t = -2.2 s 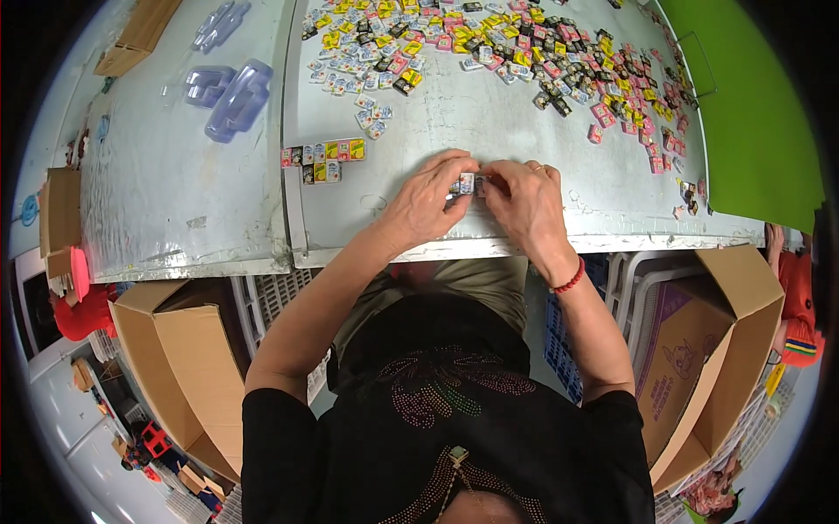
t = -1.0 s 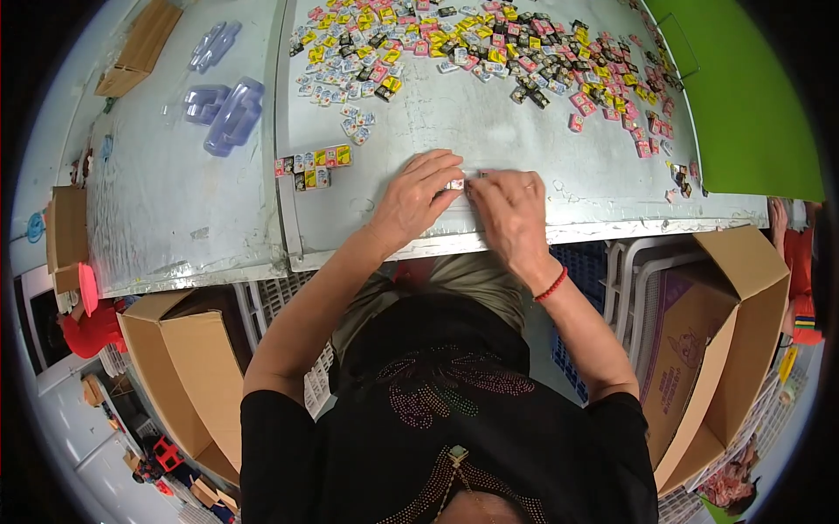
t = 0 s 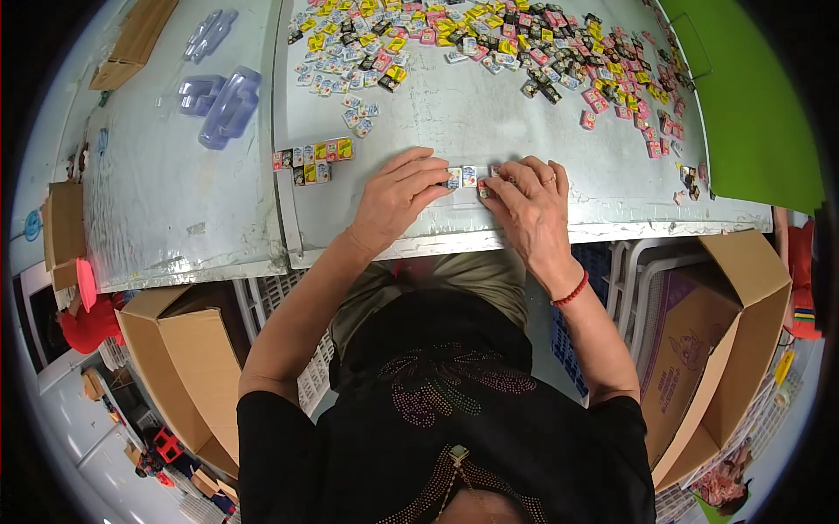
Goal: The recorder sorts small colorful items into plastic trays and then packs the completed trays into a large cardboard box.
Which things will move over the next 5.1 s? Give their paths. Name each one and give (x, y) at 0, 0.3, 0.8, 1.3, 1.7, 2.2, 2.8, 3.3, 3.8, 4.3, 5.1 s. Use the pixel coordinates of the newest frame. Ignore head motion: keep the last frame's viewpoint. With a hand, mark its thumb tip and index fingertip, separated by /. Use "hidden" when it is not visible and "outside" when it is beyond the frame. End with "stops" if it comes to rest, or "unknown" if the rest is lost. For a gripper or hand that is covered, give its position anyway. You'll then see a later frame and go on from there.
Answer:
row of black, white and pink erasers: (473, 177) (475, 175) (476, 175) (474, 176) (477, 175) (477, 174) (477, 173) (432, 175) (434, 182) (437, 184) (466, 181)
left hand: (443, 191)/(442, 175) (446, 187)/(446, 171) (449, 190)/(447, 170) (444, 193)/(448, 175) (451, 190)/(452, 171) (450, 189)/(444, 175) (445, 188)/(445, 174) (445, 191)/(439, 150) (435, 195)/(438, 157) (433, 198)/(438, 158) (441, 195)/(442, 170)
right hand: (492, 201)/(492, 180) (493, 201)/(494, 181) (493, 202)/(494, 181) (492, 200)/(493, 182) (492, 199)/(492, 181) (494, 198)/(494, 180) (494, 194)/(495, 179) (447, 214)/(445, 173) (452, 197)/(441, 175) (453, 181)/(443, 164) (486, 194)/(486, 178)

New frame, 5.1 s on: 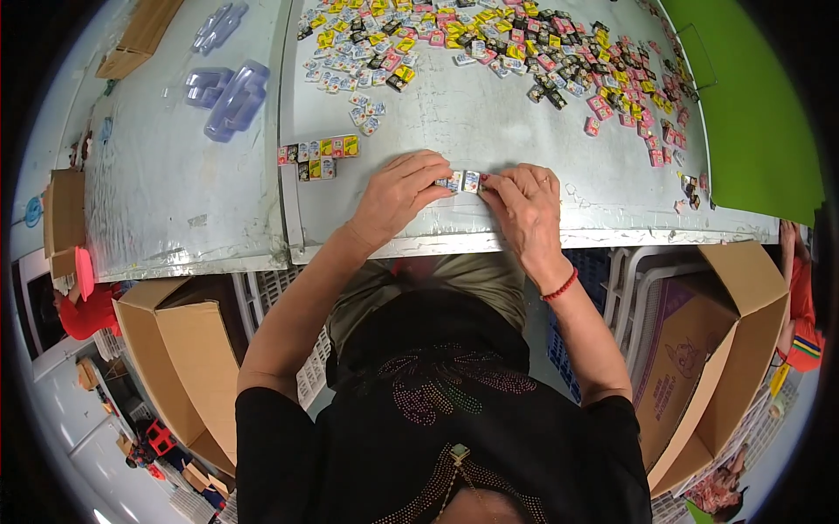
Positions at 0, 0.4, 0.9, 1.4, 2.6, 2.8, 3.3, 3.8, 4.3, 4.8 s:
black eraser: hidden (482, 216) (562, 181) (524, 175) (516, 190) (513, 178) stops
white and blue eraser: hidden hidden hidden hidden hidden hidden (469, 107) (473, 127) stops
left hand: (445, 196)/(447, 171) (484, 234)/(487, 192) (505, 208)/(517, 183) (500, 191)/(506, 179) (504, 223)/(513, 163) (485, 130)/(482, 83) (460, 119)/(467, 82) (435, 97)/(440, 81) (445, 111)/(444, 93) (460, 109)/(460, 88)
right hand: (489, 197)/(490, 181) (485, 221)/(478, 217) (559, 194)/(558, 182) (528, 187)/(533, 169) (537, 207)/(537, 177) (541, 127)/(543, 102) (509, 112)/(506, 80) (489, 98)/(477, 77) (504, 107)/(500, 88) (506, 124)/(510, 99)

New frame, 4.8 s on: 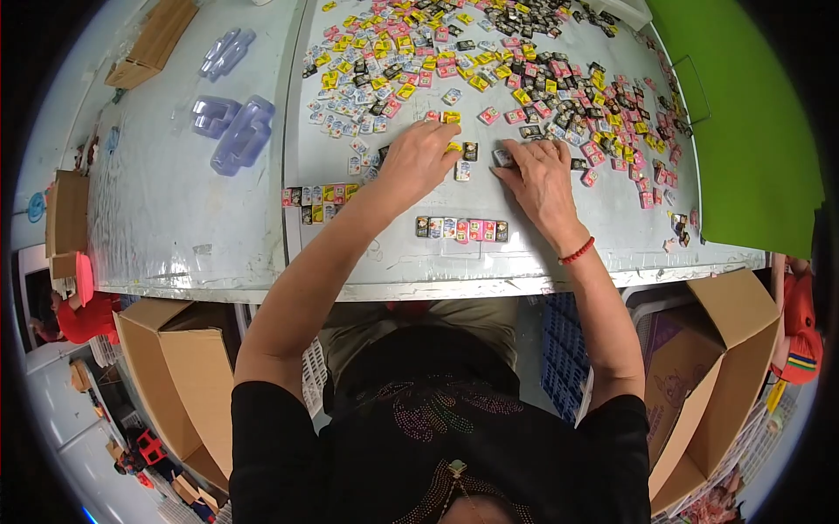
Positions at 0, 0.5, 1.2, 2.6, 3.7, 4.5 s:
clear plastic blister tray: (461, 237) (461, 237) (461, 237) (461, 237) (461, 237) (307, 210)
row of black, white and pink erasers: (458, 229) (458, 229) (458, 229) (458, 229) (458, 229) (307, 196)
black eraser: (502, 232) (502, 232) (502, 232) (502, 232) (502, 232) (370, 189)
bunch of yellow, black and white erasers: (471, 152) (478, 153) (486, 149) (466, 240) (470, 236) (339, 204)
left hand: (456, 154)/(457, 133) (465, 168)/(468, 145) (483, 157)/(483, 140) (455, 254)/(457, 244) (410, 233)/(412, 213) (295, 190)/(294, 176)
right hand: (500, 170)/(505, 146) (505, 169)/(508, 146) (500, 160)/(501, 146) (483, 261)/(481, 248) (536, 235)/(539, 220) (398, 188)/(402, 167)

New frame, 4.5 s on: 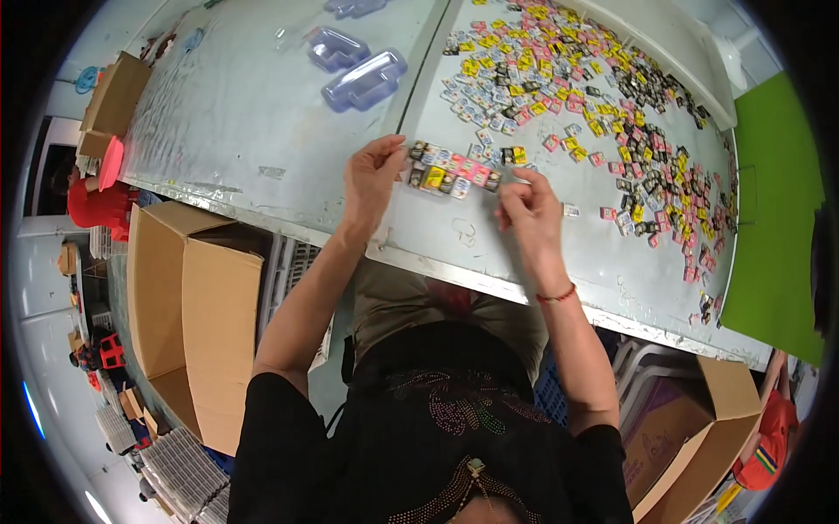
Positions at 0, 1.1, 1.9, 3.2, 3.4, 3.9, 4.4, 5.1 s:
clear plastic blister tray: hidden (372, 76) (354, 79) (563, 247) stops
black eraser: (493, 181) (473, 173) stops
bunch of yellow, black and white erasers: (447, 182) (431, 177) stops
row of yellow, white, black and pink erasers: hidden (523, 166) (523, 166) (525, 169) (532, 175) (533, 189) (542, 185) (541, 187)
left hand: (405, 152)/(406, 139) (368, 86)/(362, 85) (353, 73)/(347, 85) (507, 168)/(521, 148) (519, 174)/(534, 158) (518, 200)/(528, 185) (528, 196)/(541, 170) (549, 151)/(556, 139)
right hand: (505, 191)/(511, 173) (501, 251)/(504, 235) (500, 254)/(502, 241) (541, 189)/(543, 165) (554, 192)/(559, 168) (564, 204)/(562, 177) (558, 204)/(558, 171) (572, 161)/(574, 149)

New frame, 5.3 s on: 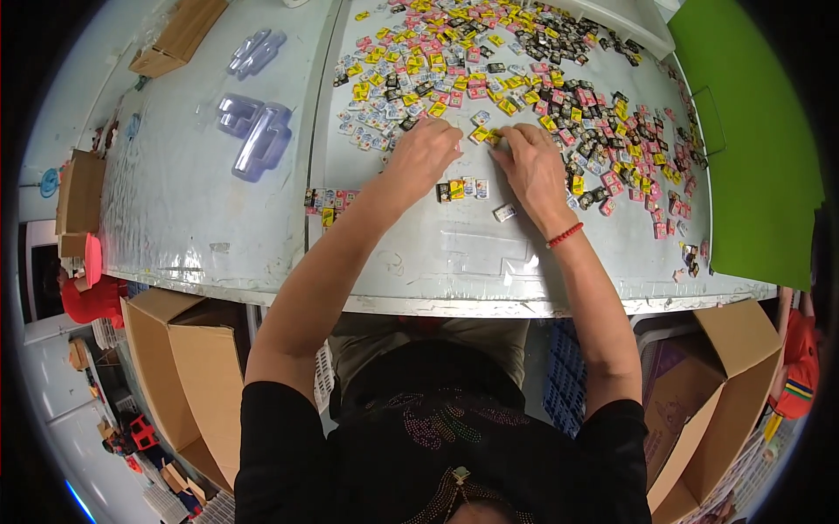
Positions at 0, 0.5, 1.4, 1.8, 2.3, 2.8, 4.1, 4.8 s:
row of yellow, white, black and pink erasers: (463, 189) (463, 189) (481, 189) (476, 187) (477, 187) (475, 186) (489, 193) (488, 237)
left hand: (458, 153)/(458, 137) (422, 213)/(426, 202) (477, 220)/(479, 179) (453, 221)/(449, 184) (450, 215)/(452, 178) (440, 218)/(439, 180) (466, 212)/(474, 189) (463, 256)/(467, 236)
right hand: (499, 148)/(502, 131) (509, 183)/(509, 172) (541, 172)/(541, 155) (536, 143)/(533, 130) (519, 189)/(523, 176) (530, 202)/(525, 177) (513, 211)/(507, 186) (515, 258)/(515, 233)

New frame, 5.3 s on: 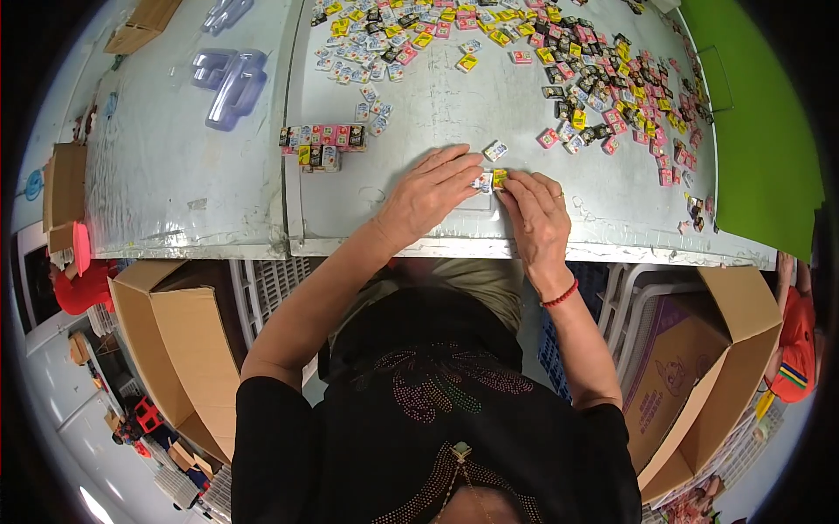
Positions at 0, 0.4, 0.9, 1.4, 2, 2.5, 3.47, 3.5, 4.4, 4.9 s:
bunch of pink, white and black erasers: hidden hidden hidden (566, 142) (567, 152) (571, 166) (476, 192) (477, 191) (474, 188) (475, 205)
left hand: (468, 193)/(477, 170) (470, 192)/(477, 167) (471, 218)/(483, 160) (539, 151)/(554, 136) (545, 160)/(558, 142) (557, 172)/(573, 156) (465, 208)/(468, 195) (466, 208)/(468, 195) (437, 207)/(438, 190) (420, 184)/(422, 174)
right hand: (507, 195)/(508, 179) (489, 213)/(505, 177) (476, 222)/(505, 167) (569, 155)/(579, 139) (583, 145)/(590, 132) (579, 176)/(587, 164) (492, 206)/(490, 192) (492, 205)/(491, 192) (521, 192)/(524, 177) (525, 184)/(527, 167)

